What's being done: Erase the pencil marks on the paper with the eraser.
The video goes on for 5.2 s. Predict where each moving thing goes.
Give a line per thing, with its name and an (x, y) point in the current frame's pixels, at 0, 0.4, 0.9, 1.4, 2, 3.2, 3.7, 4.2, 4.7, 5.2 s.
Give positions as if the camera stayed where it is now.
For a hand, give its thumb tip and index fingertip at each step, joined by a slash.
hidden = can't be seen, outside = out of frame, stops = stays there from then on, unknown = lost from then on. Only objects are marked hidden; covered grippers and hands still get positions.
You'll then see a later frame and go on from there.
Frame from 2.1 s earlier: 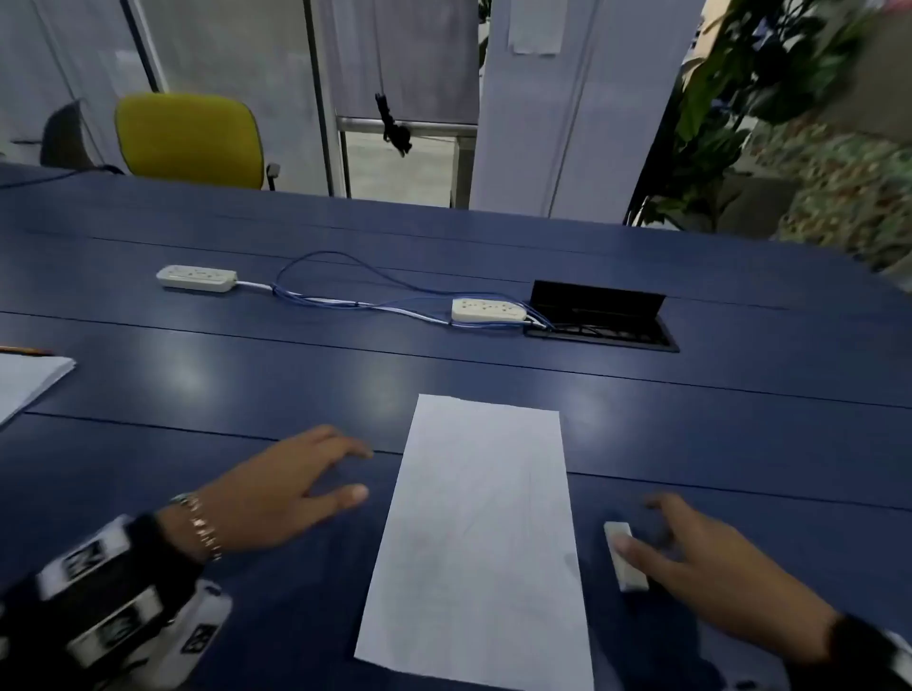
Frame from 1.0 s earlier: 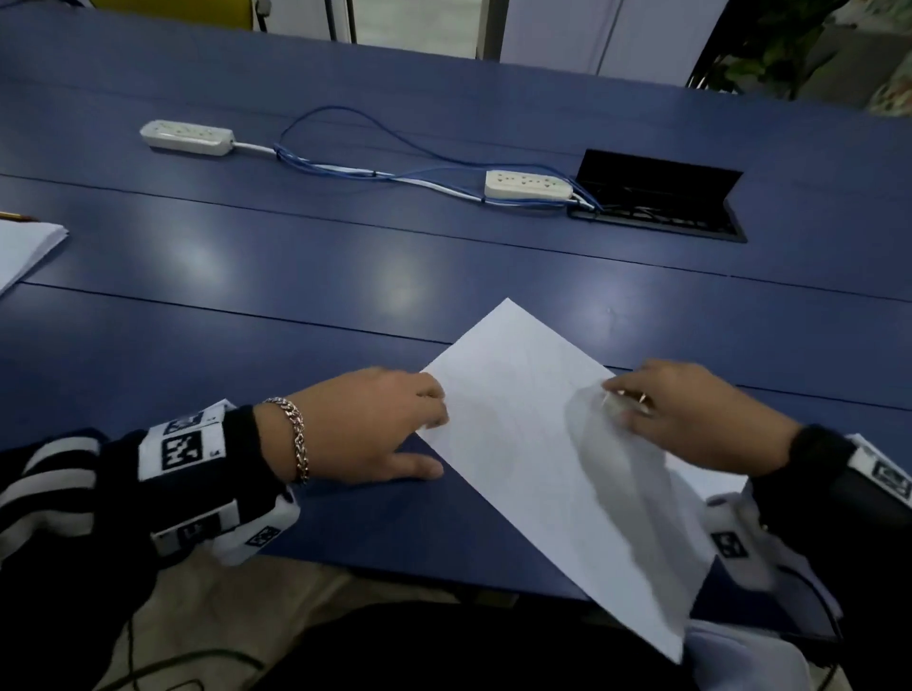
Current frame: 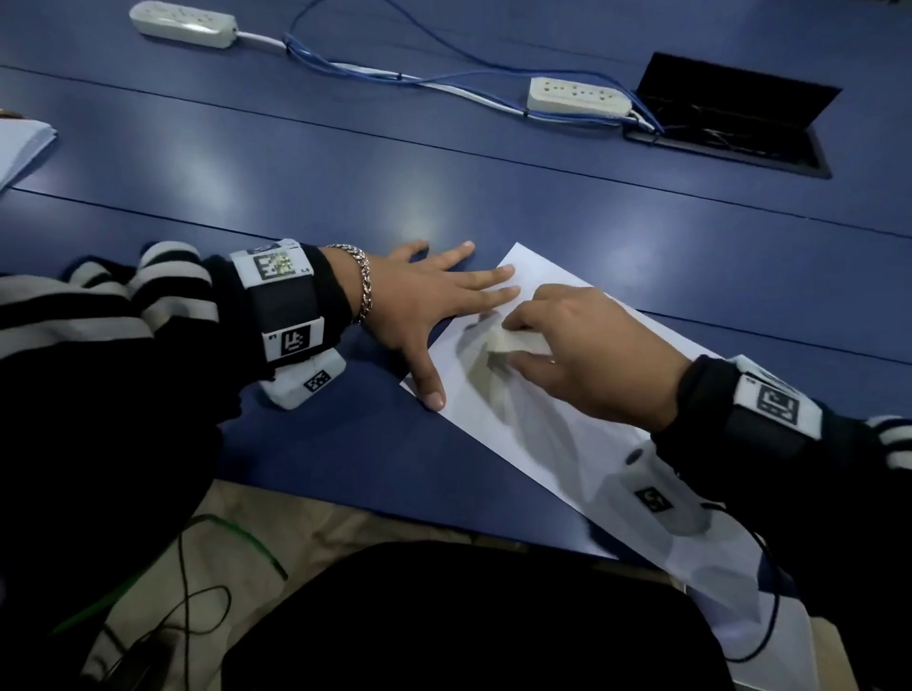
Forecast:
white paper sheet with pencil marks: (591, 413) (591, 413) (591, 413) (591, 413) (591, 413) (509, 363) (494, 353) stops
white rectangular eraser: (524, 342) (515, 344) (509, 370) (498, 397) (504, 383) (528, 350) (433, 335) (415, 370) (428, 324) (423, 366)
left hand: (438, 411)/(514, 288) (438, 412)/(515, 286) (439, 410)/(515, 285) (438, 408)/(514, 286) (439, 407)/(518, 283) (398, 410)/(413, 288) (388, 423)/(401, 282) stops
right hand: (500, 362)/(512, 343) (491, 363)/(499, 354) (489, 389)/(491, 374) (494, 413)/(481, 398) (494, 399)/(489, 386) (516, 370)/(503, 351) (414, 356)/(423, 343) (398, 393)/(407, 380) (409, 343)/(430, 336) (402, 384)/(417, 378)

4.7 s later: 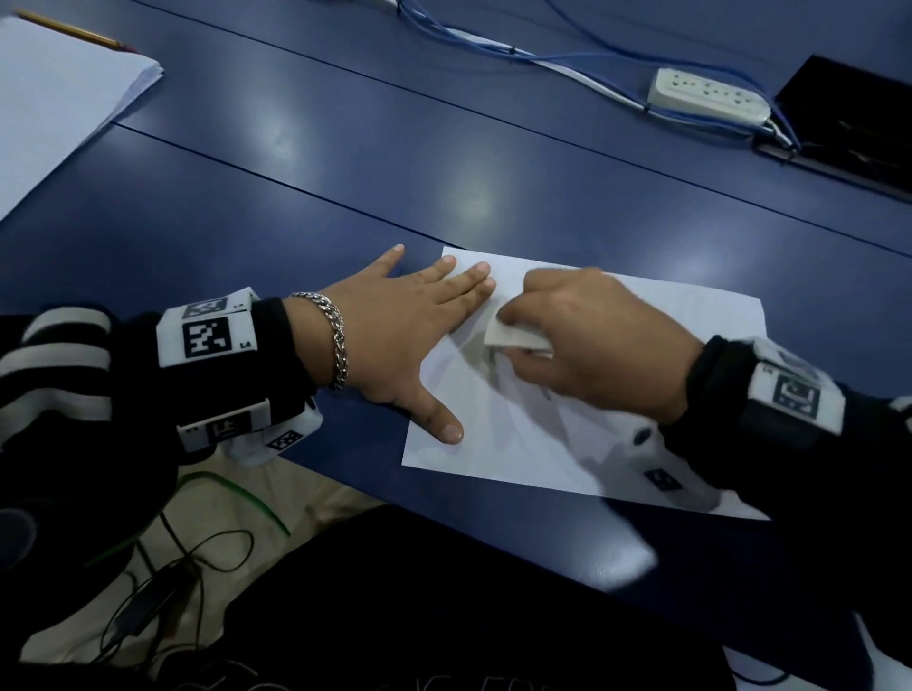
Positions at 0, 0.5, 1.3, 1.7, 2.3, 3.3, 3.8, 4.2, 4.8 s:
white paper sheet with pencil marks: (593, 382) (593, 382) (598, 386) (590, 426) (509, 411) (504, 410) (504, 410) (504, 410) (524, 409)
white rectangular eraser: (520, 336) (508, 382) (558, 313) (678, 363) (626, 419) (590, 308) (595, 277) (594, 299) (616, 317)
left hand: (461, 435)/(485, 277) (460, 437)/(486, 278) (460, 437)/(491, 278) (435, 348)/(505, 255) (498, 395)/(520, 247) (510, 403)/(548, 252) (508, 404)/(548, 251) (508, 404)/(548, 251) (527, 400)/(547, 250)
right hand: (500, 355)/(517, 347) (488, 401)/(498, 391) (536, 331)/(546, 314) (657, 387)/(658, 358) (609, 440)/(606, 420) (578, 329)/(563, 304) (580, 297)/(572, 273) (575, 315)/(574, 297) (594, 331)/(595, 316)

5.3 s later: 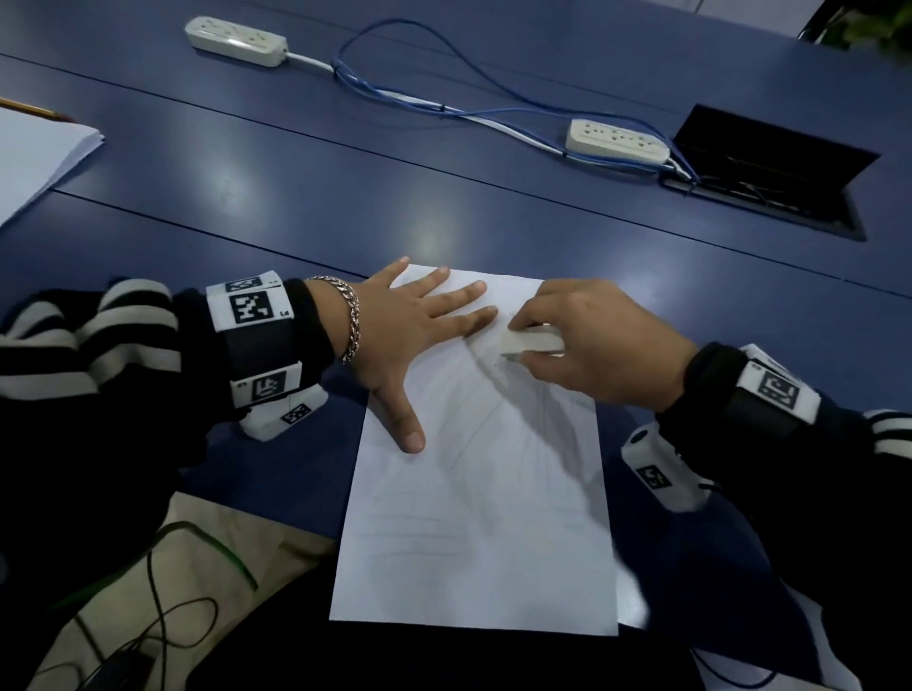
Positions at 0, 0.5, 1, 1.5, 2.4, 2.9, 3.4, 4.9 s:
white paper sheet with pencil marks: (480, 439) (486, 438) (486, 438) (497, 427) (497, 425) (497, 425) (497, 425) (503, 397)
white rectangular eraser: (533, 342) (525, 346) (494, 396) (550, 361) (473, 416) (517, 354) (494, 392) (481, 414)
left hand: (420, 446)/(489, 302) (423, 451)/(490, 302) (424, 451)/(489, 301) (407, 462)/(471, 314) (410, 467)/(473, 315) (410, 466)/(473, 315) (412, 465)/(472, 314) (409, 484)/(465, 322)
right hand: (518, 359)/(519, 337) (510, 362)/(522, 343) (484, 407)/(495, 396) (532, 374)/(531, 347) (464, 430)/(482, 419) (501, 369)/(513, 353) (482, 404)/(496, 392) (470, 424)/(488, 413)

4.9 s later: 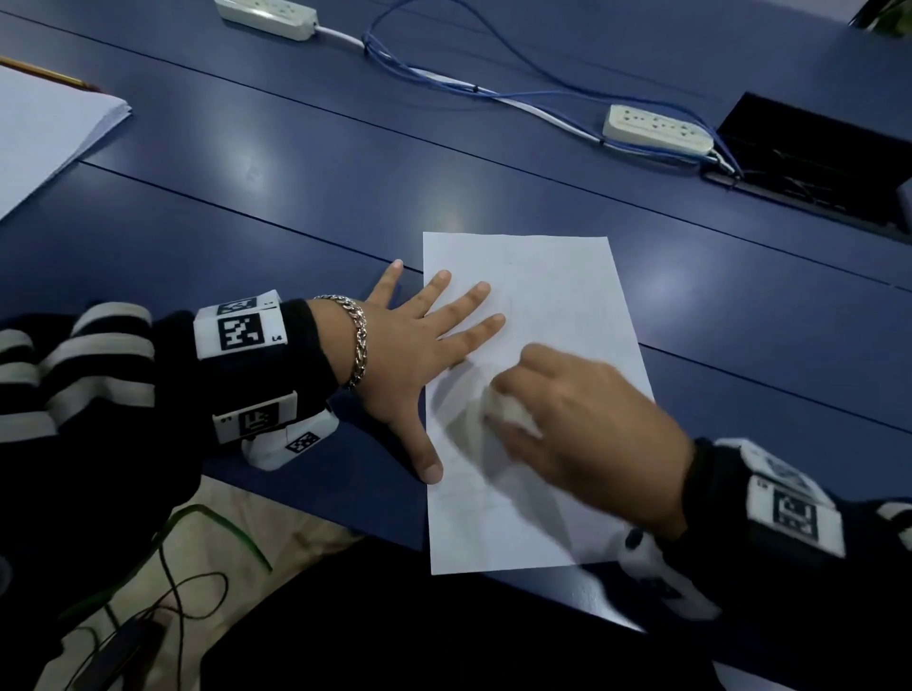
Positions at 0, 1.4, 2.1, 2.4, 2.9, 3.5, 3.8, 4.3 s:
white paper sheet with pencil marks: (534, 395) (534, 395) (488, 356) (496, 357) (494, 354) (494, 354) (494, 354) (492, 365)
white rectangular eraser: (510, 410) (489, 442) (630, 442) (595, 432) (508, 482) (559, 416) (550, 441) (613, 406)
left hand: (433, 478)/(494, 314) (435, 478)/(494, 312) (449, 462)/(462, 322) (460, 445)/(535, 332) (457, 459)/(535, 342) (455, 457)/(536, 341) (457, 457)/(537, 341) (455, 465)/(536, 348)
right hand: (499, 421)/(517, 410) (477, 462)/(493, 448) (608, 461)/(600, 434) (577, 451)/(573, 422) (503, 503)/(513, 481) (537, 430)/(552, 412) (521, 451)/(542, 434) (593, 420)/(596, 392)

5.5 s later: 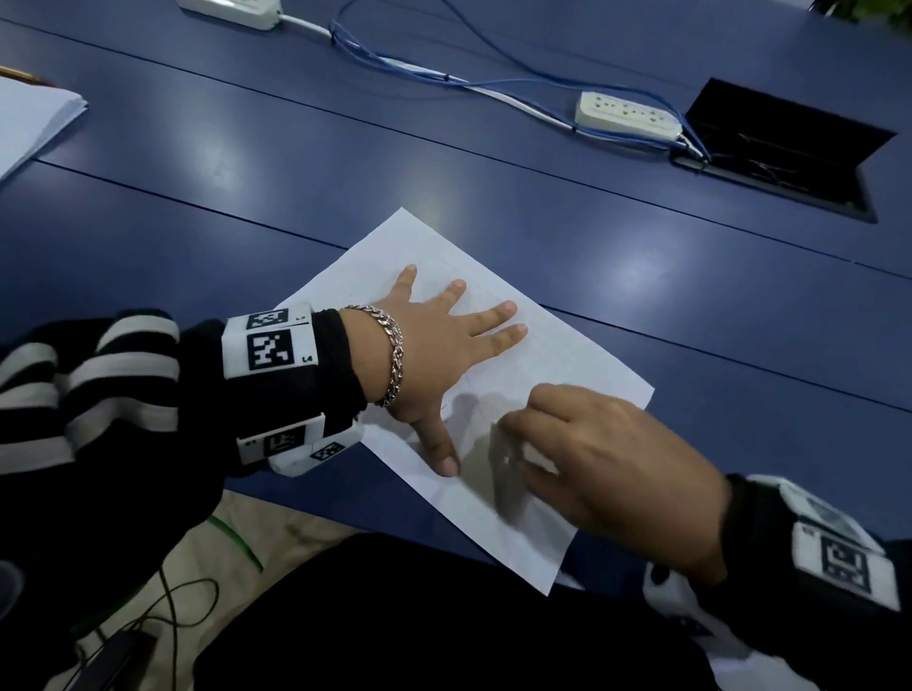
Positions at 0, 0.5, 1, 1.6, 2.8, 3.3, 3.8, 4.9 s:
white paper sheet with pencil marks: (470, 379) (469, 386) (477, 386) (516, 418) (503, 419) stops
white rectangular eraser: (529, 452) (574, 399) (547, 435) (441, 406) (438, 418) (473, 384) (426, 415) (441, 380)
left hand: (453, 475)/(521, 318) (469, 410)/(515, 265) (340, 384)/(385, 298) (395, 419)/(449, 323) (390, 421)/(445, 325) (376, 411)/(438, 317) (378, 413)/(440, 319) (374, 426)/(446, 309)
right hand: (523, 462)/(532, 450) (561, 415)/(554, 384) (538, 462)/(527, 430) (434, 434)/(424, 405) (430, 444)/(424, 423) (454, 411)/(450, 382) (415, 443)/(410, 419) (430, 408)/(431, 383)

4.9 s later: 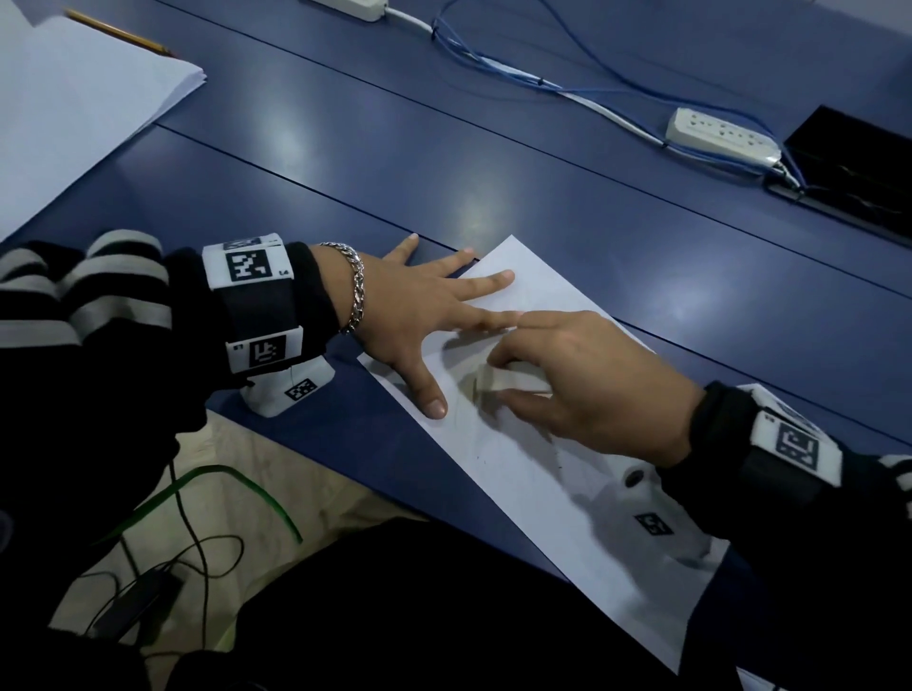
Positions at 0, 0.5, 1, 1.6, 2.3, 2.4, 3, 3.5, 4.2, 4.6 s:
white paper sheet with pencil marks: (573, 425) (574, 426) (589, 411) (590, 441) (588, 440) (588, 440) (591, 440) (601, 432) stops
white rectangular eraser: (513, 379) (509, 424) (555, 357) (554, 338) (553, 345) (533, 383) (570, 385) (599, 376) (519, 358) (521, 344)
left hand: (438, 415)/(522, 310) (440, 418)/(521, 312) (457, 374)/(527, 290) (474, 381)/(533, 298) (474, 381)/(530, 299) (474, 381)/(530, 299) (477, 379)/(532, 296) (444, 370)/(506, 313) (438, 376)/(510, 296) (438, 376)/(510, 295)
right hand: (499, 405)/(501, 381) (489, 446)/(497, 424) (537, 379)/(548, 355) (540, 361)/(540, 336) (538, 369)/(541, 351) (524, 401)/(526, 386) (552, 406)/(549, 381) (580, 400)/(568, 372) (502, 381)/(498, 375) (501, 362)/(503, 351)

